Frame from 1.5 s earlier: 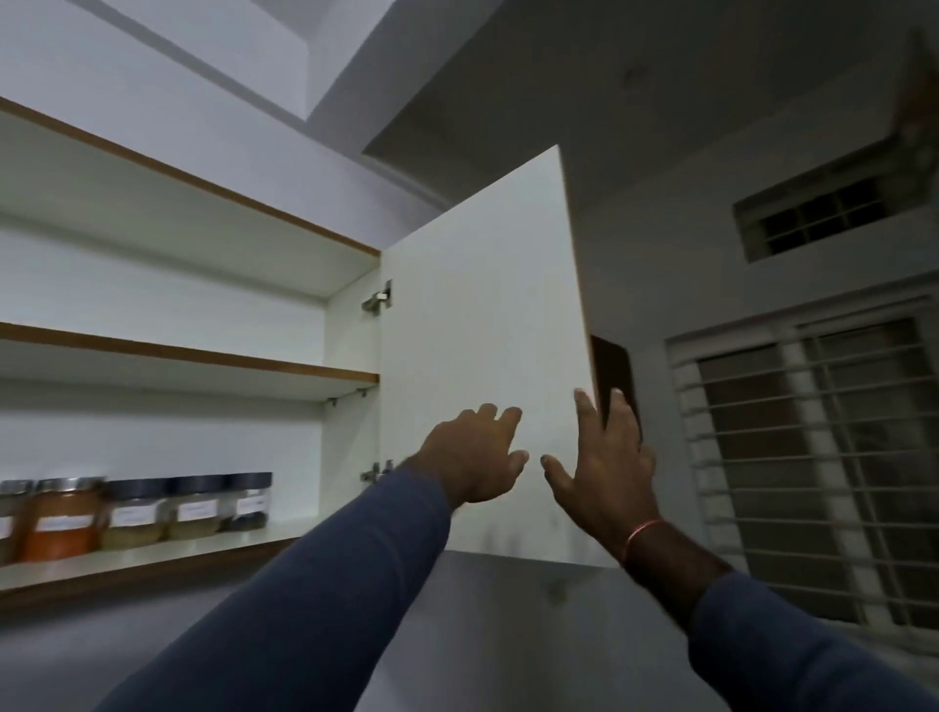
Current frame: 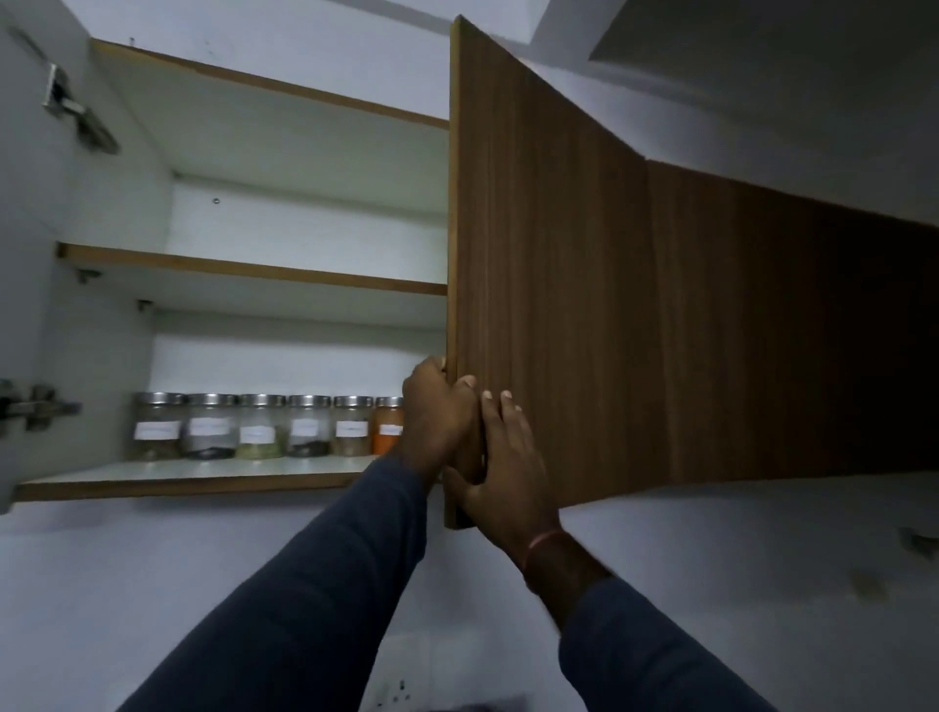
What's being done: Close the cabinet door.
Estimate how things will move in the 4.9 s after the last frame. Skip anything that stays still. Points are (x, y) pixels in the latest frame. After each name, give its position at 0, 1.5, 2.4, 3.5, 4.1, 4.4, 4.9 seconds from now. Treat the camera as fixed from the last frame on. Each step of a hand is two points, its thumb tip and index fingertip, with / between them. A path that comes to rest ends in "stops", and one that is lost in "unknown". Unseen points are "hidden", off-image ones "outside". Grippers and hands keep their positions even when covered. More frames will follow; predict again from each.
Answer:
wood-grain cabinet door: (558, 301) (543, 315) stops
wood-grain cabinet door: (29, 228) (29, 228) outside (246, 269) (241, 281) (231, 279) (231, 279)
left hand: (466, 373)/(463, 371) (144, 424)/(148, 408) unknown
right hand: (437, 461)/(489, 387) (164, 475)/(183, 444) unknown

